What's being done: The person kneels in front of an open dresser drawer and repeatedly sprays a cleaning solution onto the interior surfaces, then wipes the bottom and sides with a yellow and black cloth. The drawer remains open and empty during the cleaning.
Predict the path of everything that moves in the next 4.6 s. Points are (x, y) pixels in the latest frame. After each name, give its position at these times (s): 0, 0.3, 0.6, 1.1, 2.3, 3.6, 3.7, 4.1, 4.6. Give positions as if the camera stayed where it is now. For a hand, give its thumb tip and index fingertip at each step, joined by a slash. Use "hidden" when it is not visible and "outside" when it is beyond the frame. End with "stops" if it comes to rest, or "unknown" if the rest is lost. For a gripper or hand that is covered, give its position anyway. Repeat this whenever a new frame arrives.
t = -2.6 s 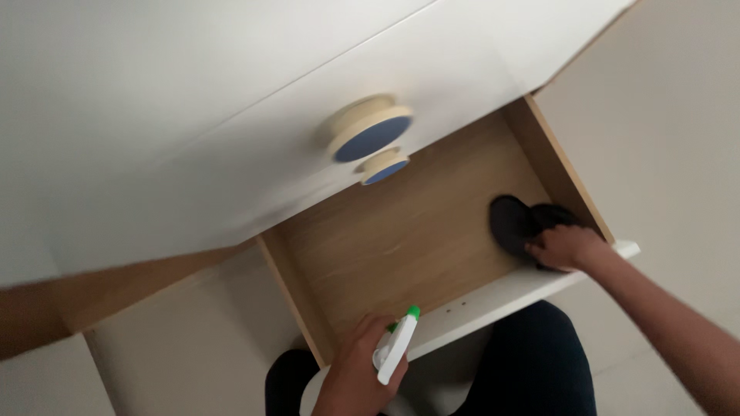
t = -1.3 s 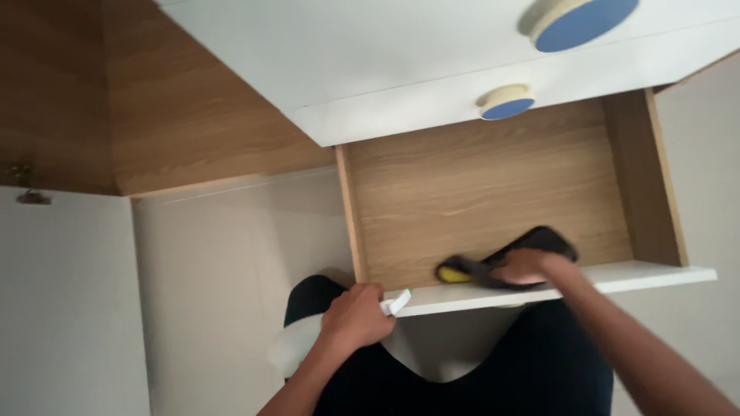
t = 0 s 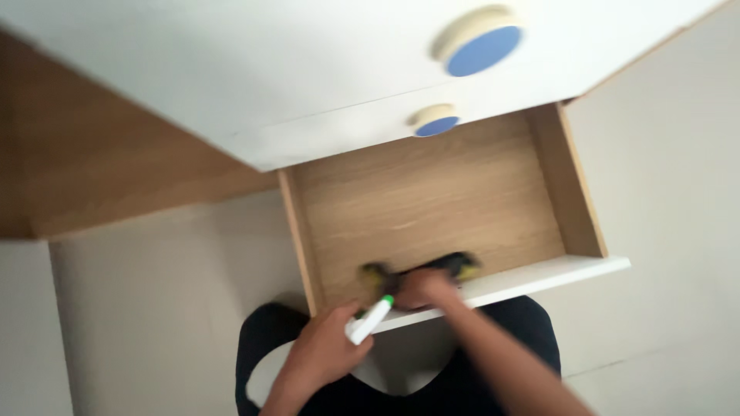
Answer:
white spray bottle with green nozzle: (361, 329) (365, 316) (373, 319) (353, 325) (520, 262) (437, 219) (427, 219) (384, 257) (369, 258)
black and yellow cloth: (419, 277) (412, 272) (516, 254) (430, 273) (439, 223) (453, 182) (417, 212) (504, 180) (426, 207)
left hand: (370, 335)/(365, 308) (375, 322)/(374, 295) (383, 328)/(381, 304) (365, 327)/(360, 302) (525, 269)/(509, 250) (448, 228)/(442, 203) (438, 223)/(434, 201) (399, 262)/(395, 236) (385, 260)/(384, 241)
right hand: (400, 301)/(409, 297) (386, 294)/(399, 287) (504, 264)/(517, 262) (437, 265)/(443, 260) (444, 257)/(448, 243) (431, 203)/(446, 171) (406, 240)/(411, 210) (477, 197)/(497, 164) (422, 230)/(424, 200)

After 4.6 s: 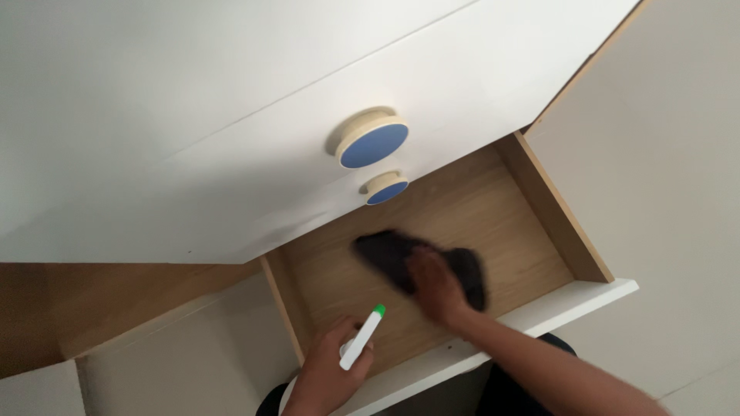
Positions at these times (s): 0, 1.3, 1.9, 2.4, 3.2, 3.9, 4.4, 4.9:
white spray bottle with green nozzle: (354, 349) (369, 377) outside outside (402, 391) (406, 404) outside (413, 387)
black and yellow cloth: (416, 266) (498, 213) (534, 263) (542, 260) (514, 205) (529, 224) (613, 268) (531, 204)
left hand: (369, 348)/(368, 325) (378, 375)/(378, 347) outside/(353, 407) outside/(373, 380) (395, 388)/(401, 371) (395, 402)/(403, 381) outside/(399, 404) (402, 393)/(411, 378)
right hand: (417, 291)/(413, 259) (471, 208)/(483, 181) (542, 288)/(538, 282) (507, 265)/(525, 250) (474, 186)/(485, 163) (524, 231)/(527, 226) (574, 272)/(576, 272) (512, 211)/(512, 198)

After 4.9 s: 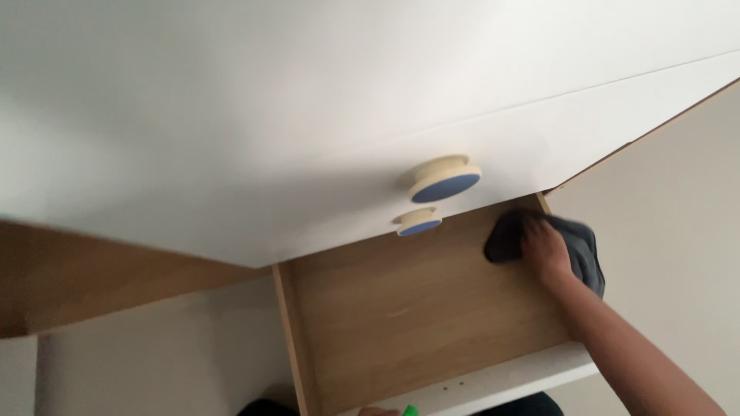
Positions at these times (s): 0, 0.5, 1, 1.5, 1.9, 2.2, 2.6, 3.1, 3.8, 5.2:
white spray bottle with green nozzle: (409, 411) outside outside outside outside outside (468, 410) outside outside outside
black and yellow cloth: (549, 245) (553, 235) (601, 309) (501, 357) (569, 341) (599, 343) (594, 345) (477, 381) (525, 363) (328, 306)
left hand: outside/(408, 401) outside/(406, 411) outside outside outside outside outside outside outside outside
right hand: (529, 248)/(531, 236) (527, 240)/(532, 235) (562, 325)/(565, 328) (462, 371)/(449, 369) (521, 353)/(517, 345) (575, 346)/(572, 344) (572, 350)/(566, 346) (440, 401)/(430, 391) (477, 385)/(478, 376) (307, 245)/(308, 245)

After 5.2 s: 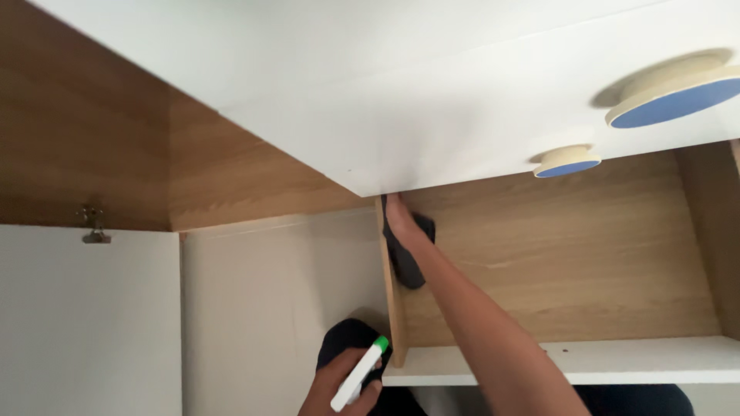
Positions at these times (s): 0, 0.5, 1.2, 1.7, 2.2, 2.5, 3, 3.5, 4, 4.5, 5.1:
white spray bottle with green nozzle: (350, 387) (375, 376) (388, 370) (449, 305) (500, 283) (507, 283) (468, 301) (368, 361) (399, 368) (380, 376) (390, 378)
black and yellow cloth: (407, 248) (423, 316) (611, 239) (625, 247) (617, 245) (616, 247) (615, 249) (450, 248) (608, 246) (528, 238) (528, 241)
left hand: (376, 384)/(377, 358) (397, 374)/(396, 349) (405, 364)/(403, 338) (457, 312)/(442, 295) (505, 298)/(492, 281) (517, 295)/(504, 273) (477, 314)/(466, 284) (381, 346)/(376, 319) (410, 362)/(409, 326) (392, 367)/(389, 339) (403, 368)/(399, 339)
right hand: (393, 185)/(392, 187) (397, 309)/(398, 302) (565, 224)/(585, 222) (584, 232)/(605, 230) (579, 233)/(599, 225) (577, 234)/(597, 230) (570, 237)/(589, 237) (414, 265)/(427, 247) (556, 248)/(579, 239) (476, 233)/(490, 217) (480, 241)/(496, 226)

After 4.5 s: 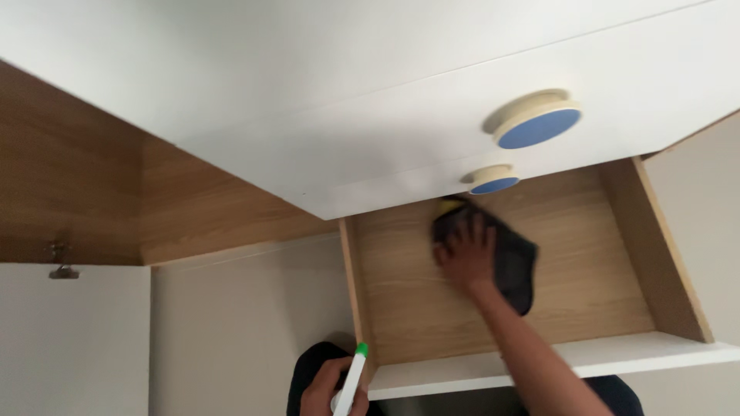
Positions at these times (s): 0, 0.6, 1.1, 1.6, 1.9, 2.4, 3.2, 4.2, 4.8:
white spray bottle with green nozzle: (346, 395) (355, 395) (370, 393) (370, 401) (369, 399) (372, 401) (410, 389) (399, 389) outside
black and yellow cloth: (486, 252) (485, 255) (583, 260) (433, 280) (442, 279) (599, 276) (547, 279) (569, 283) (440, 319)
left hand: (357, 385)/(354, 358) (367, 385)/(364, 356) (384, 385)/(380, 353) (383, 390)/(379, 359) (382, 390)/(379, 360) (385, 390)/(384, 358) (416, 404)/(405, 376) (407, 400)/(404, 365) outside
right hand: (437, 250)/(451, 234) (441, 258)/(456, 242) (535, 234)/(558, 228) (389, 293)/(399, 274) (401, 290)/(412, 270) (553, 255)/(578, 248) (504, 275)/(521, 260) (534, 304)/(551, 291) (421, 371)/(417, 351)

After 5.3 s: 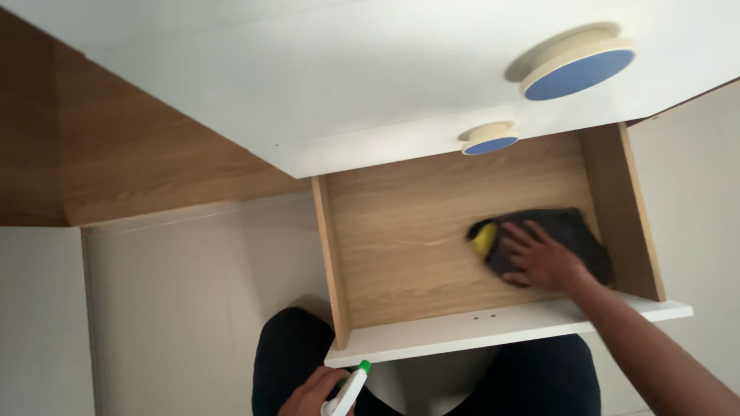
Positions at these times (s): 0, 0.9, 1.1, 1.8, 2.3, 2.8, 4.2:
white spray bottle with green nozzle: (342, 400) (384, 387) (382, 382) (432, 370) (472, 360) (503, 338) (492, 331)
black and yellow cloth: (539, 247) (457, 251) (472, 243) (556, 209) (568, 241) (563, 220) (568, 234)
left hand: (349, 400)/(349, 370) (405, 386)/(407, 357) (398, 384)/(399, 356) (412, 356)/(414, 330) (483, 365)/(491, 329) (513, 346)/(522, 305) (509, 330)/(517, 305)
right hand: (506, 279)/(521, 262) (420, 271)/(428, 239) (441, 255)/(448, 225) (522, 197)/(540, 179) (532, 239)/(548, 224) (525, 207)/(546, 186) (524, 223)/(541, 211)

